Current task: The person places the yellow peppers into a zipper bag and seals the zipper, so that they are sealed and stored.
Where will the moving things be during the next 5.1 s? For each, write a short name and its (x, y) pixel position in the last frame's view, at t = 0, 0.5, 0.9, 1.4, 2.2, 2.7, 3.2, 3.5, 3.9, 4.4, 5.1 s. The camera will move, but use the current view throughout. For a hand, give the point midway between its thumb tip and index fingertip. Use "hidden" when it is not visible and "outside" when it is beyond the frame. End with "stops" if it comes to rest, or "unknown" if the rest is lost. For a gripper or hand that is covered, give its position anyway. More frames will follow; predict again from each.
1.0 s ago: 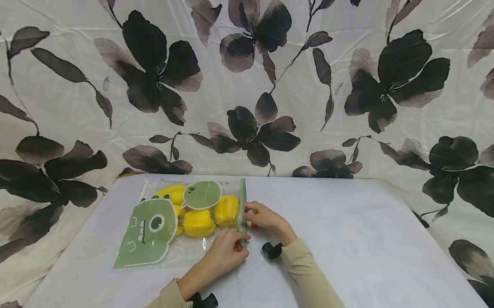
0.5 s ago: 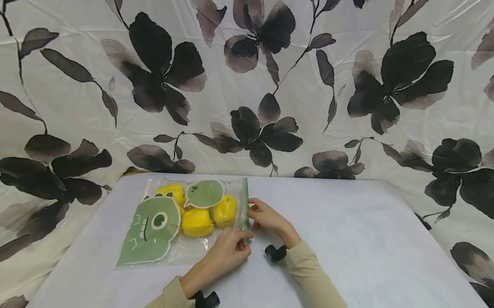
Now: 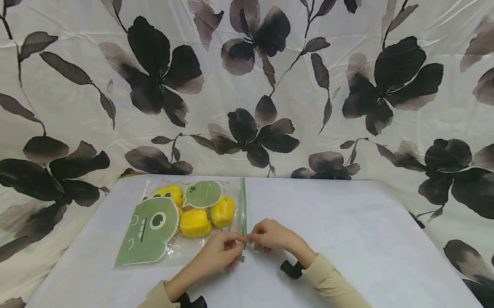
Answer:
left hand: (240, 243) (238, 256) (237, 258) (235, 239) (234, 244) stops
right hand: (243, 237) (238, 250) (237, 243) (236, 233) (238, 243) (236, 242) (236, 242) (236, 232) (234, 215) (234, 196) (235, 176)

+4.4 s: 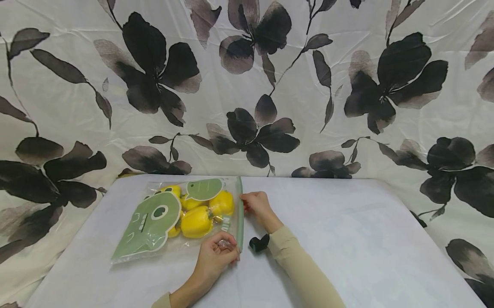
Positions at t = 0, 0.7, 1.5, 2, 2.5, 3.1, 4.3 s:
left hand: (231, 247) (231, 245) (234, 246) (224, 247) (138, 207) (140, 211) unknown
right hand: (233, 197) (235, 175) (238, 210) stops

